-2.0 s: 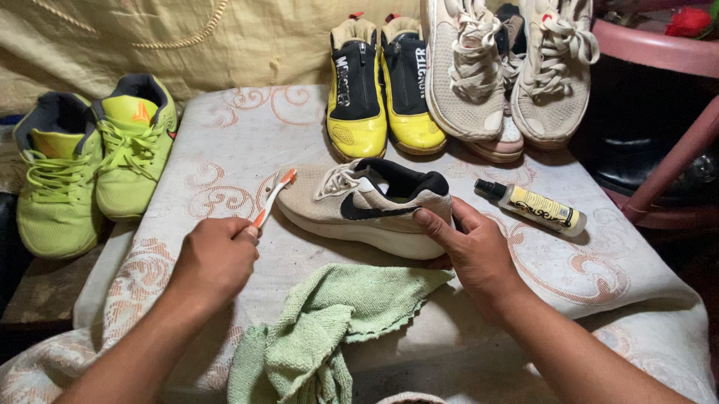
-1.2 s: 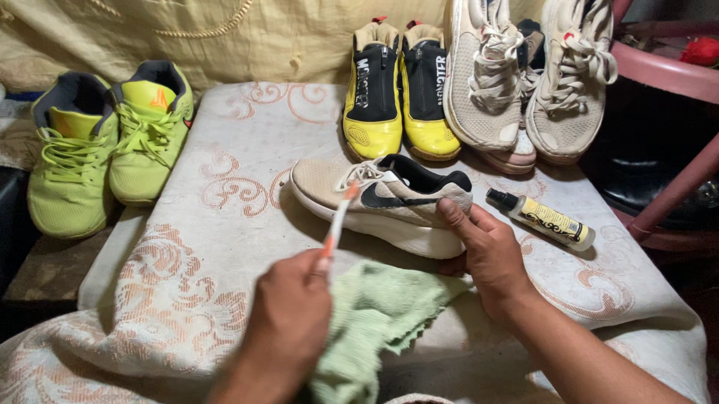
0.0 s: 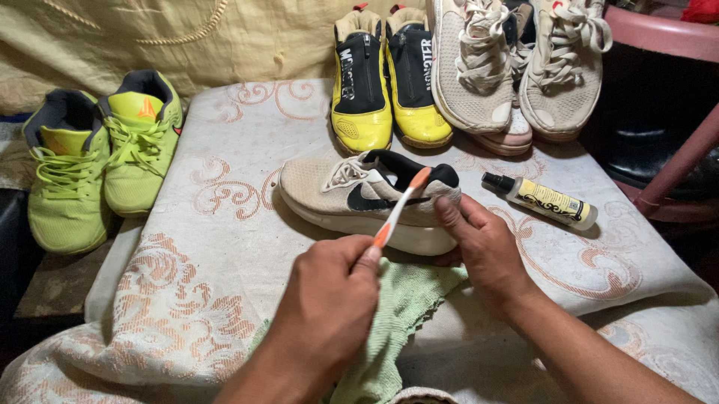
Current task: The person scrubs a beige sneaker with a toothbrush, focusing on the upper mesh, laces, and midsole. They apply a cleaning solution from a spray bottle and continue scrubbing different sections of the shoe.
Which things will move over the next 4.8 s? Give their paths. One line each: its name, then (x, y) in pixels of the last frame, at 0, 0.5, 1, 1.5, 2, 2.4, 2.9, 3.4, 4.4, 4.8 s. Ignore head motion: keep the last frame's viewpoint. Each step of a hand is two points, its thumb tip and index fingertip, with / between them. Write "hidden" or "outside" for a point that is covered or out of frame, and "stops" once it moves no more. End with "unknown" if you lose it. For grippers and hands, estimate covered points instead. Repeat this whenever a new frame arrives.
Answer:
orange and white toothbrush: (393, 215) (407, 213) (426, 202) (403, 218) (405, 215) (401, 209) (392, 201) (381, 197) (379, 207) (333, 187)
left hand: (373, 257)/(388, 282) (378, 243)/(381, 257) (391, 242)/(391, 266) (374, 257)/(373, 256) (385, 256)/(390, 282) (390, 234)/(400, 261) (365, 240)/(379, 236) (357, 234)/(365, 234) (362, 242)/(369, 242) (324, 213)/(331, 229)
right hand: (444, 201)/(423, 211) (441, 205)/(424, 203) (435, 210)/(422, 211) stops

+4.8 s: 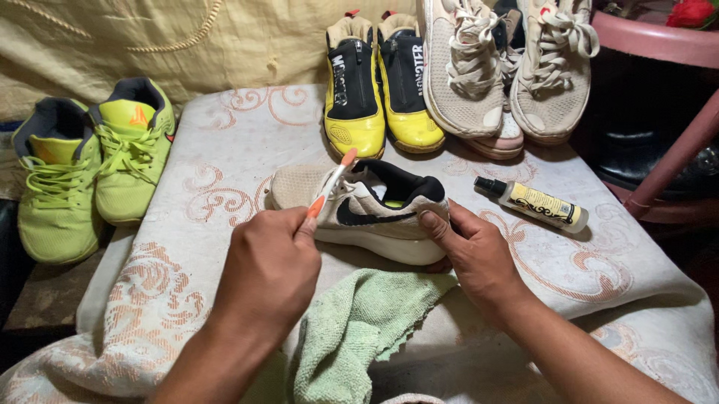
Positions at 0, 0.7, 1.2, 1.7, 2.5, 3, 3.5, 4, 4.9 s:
orange and white toothbrush: (325, 193) (334, 234) (309, 219) (348, 244) (387, 246) (399, 238) (398, 222) (394, 235) (369, 205)
left hand: (315, 219)/(323, 235) (316, 254)/(321, 265) (292, 247)/(297, 262) (331, 274)/(339, 289) (357, 285)/(361, 271) (374, 277)/(372, 284) (384, 249)/(390, 265) (380, 265)/(378, 301) (345, 246)/(355, 251)
right hand: (424, 218)/(415, 209) (422, 220)/(414, 207) (423, 222)/(416, 209) (424, 219)/(413, 209) (428, 220)/(416, 210) (425, 223)/(413, 209) (419, 232)/(409, 213) (423, 231)/(412, 207) (427, 228)/(415, 211)

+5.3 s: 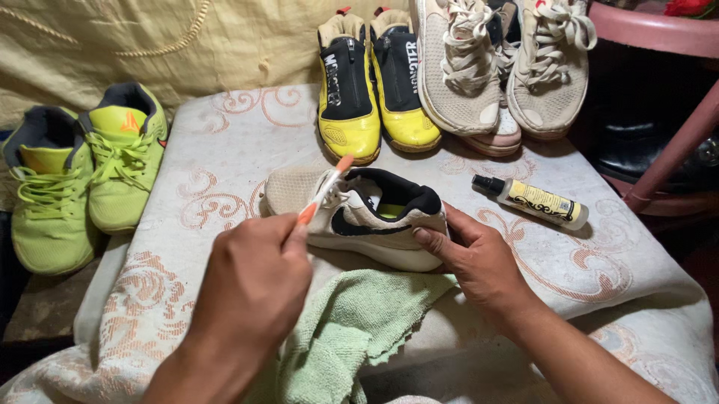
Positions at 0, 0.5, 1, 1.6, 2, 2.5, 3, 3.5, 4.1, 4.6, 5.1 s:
beige sneaker with black swoosh: (357, 218) (357, 217) (359, 218) (363, 215) (363, 213) (365, 211) (368, 205) stops
orange and white toothbrush: (317, 201) (367, 246) (361, 253) (350, 241) (318, 234) (306, 234) (341, 239) (356, 247) (346, 241) (365, 247) (360, 249)
left hand: (300, 229)/(307, 247) (344, 280)/(343, 300) (347, 277)/(352, 269) (331, 282)/(343, 277) (299, 274)/(310, 276) (294, 259)/(300, 257) (318, 287)/(326, 282) (334, 281)/(343, 267) (323, 290)/(332, 278) (342, 287)/(357, 275) (341, 288)/(352, 277)
right hand: (421, 231)/(413, 210) (422, 231)/(412, 212) (428, 224)/(415, 217) (445, 202)/(420, 238) (445, 201)/(429, 244) (450, 201)/(423, 233) (450, 194)/(432, 240) (455, 195)/(429, 238) (451, 194)/(432, 238) (457, 195)/(430, 236) (457, 193)/(434, 235)

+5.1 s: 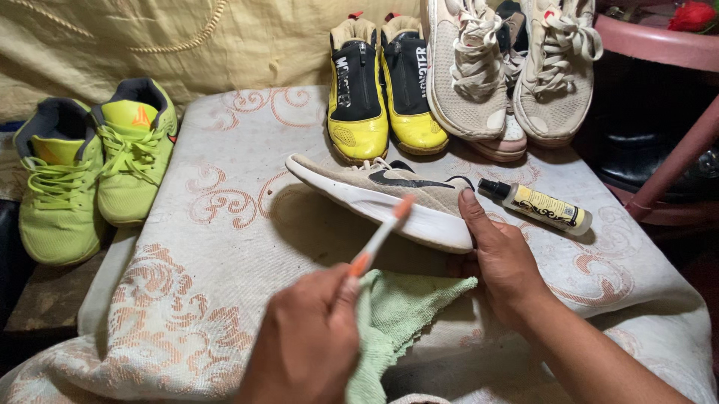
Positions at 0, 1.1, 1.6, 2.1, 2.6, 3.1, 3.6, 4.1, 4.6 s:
beige sneaker with black swoosh: (382, 201) (383, 203) (385, 203) (385, 202) (387, 201) (388, 200) (383, 203) (372, 223) (368, 233)
orange and white toothbrush: (372, 246) (297, 223) (312, 211) (349, 237) (385, 238) (395, 232) (396, 240) (272, 227) (255, 228)
left hand: (354, 284)/(363, 273) (274, 262)/(282, 263) (297, 244)/(311, 244) (335, 257)/(341, 243) (357, 280)/(370, 267) (376, 253)/(381, 249) (386, 254)/(381, 268) (262, 251)/(258, 271) (244, 253)/(239, 260)
right hand: (468, 194)/(443, 235) (468, 195)/(437, 232) (470, 194)/(439, 226) (471, 188)/(446, 233) (474, 191)/(444, 228) (474, 189)/(447, 233) (469, 199)/(441, 243) (455, 225)/(426, 240) (441, 240)/(423, 244)

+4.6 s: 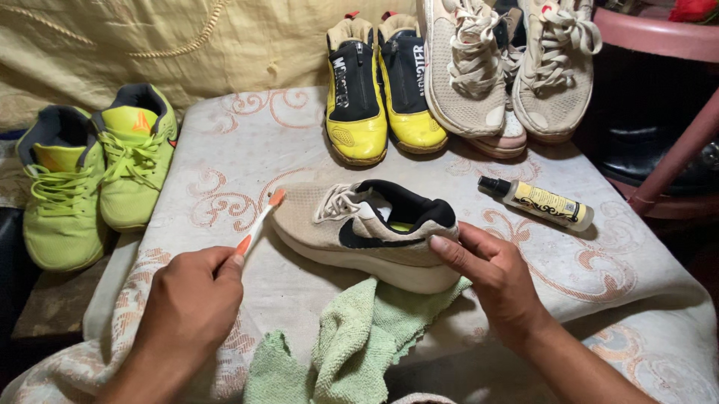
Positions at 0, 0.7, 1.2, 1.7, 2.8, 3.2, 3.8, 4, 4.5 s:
beige sneaker with black swoosh: (365, 233) (365, 237) (363, 237) (359, 237) (364, 239) (361, 236) (325, 235) (298, 240) (289, 225)
orange and white toothbrush: (254, 230) (302, 227) (303, 224) (291, 262) (262, 237) (291, 257) (308, 259) (260, 253) (200, 184)
left hand: (243, 255)/(239, 262) (288, 252)/(292, 263) (287, 251)/(293, 271) (275, 298)/(281, 304) (244, 271)/(250, 297) (271, 307)/(279, 312) (340, 285)/(322, 282) (334, 275)/(301, 259) (209, 259)/(226, 278)
right hand: (438, 240)/(421, 244) (428, 233)/(412, 236) (429, 235)/(418, 245) (425, 232)/(411, 239) (429, 235)/(414, 239) (429, 230)/(415, 246) (360, 229)/(370, 243) (334, 244)/(331, 249) (439, 178)/(426, 187)

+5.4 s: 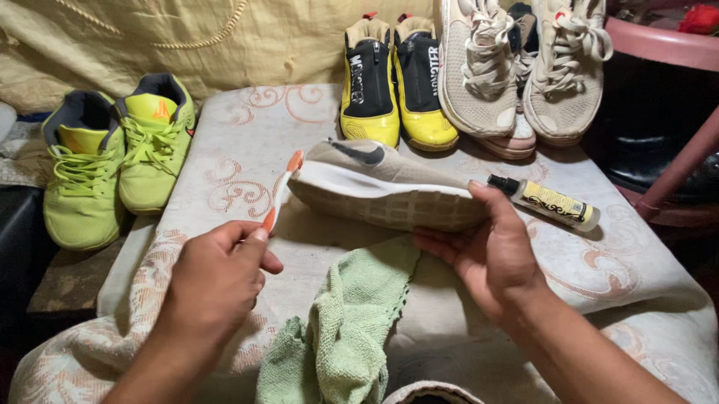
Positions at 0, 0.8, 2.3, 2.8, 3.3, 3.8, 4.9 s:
orange and white toothbrush: (275, 202) (313, 217) (305, 236) (256, 210) (270, 212) (288, 185) (288, 185)
left hand: (268, 225)/(280, 243) (296, 254)/(305, 260) (282, 272)/(294, 268) (237, 246)/(250, 254) (259, 240)/(265, 251) (274, 217)/(286, 229) (272, 210)/(284, 228)
right hand: (475, 183)/(444, 190) (482, 194)/(443, 203) (477, 200)/(437, 204) (473, 204)/(441, 206) (469, 213)/(436, 211) stops

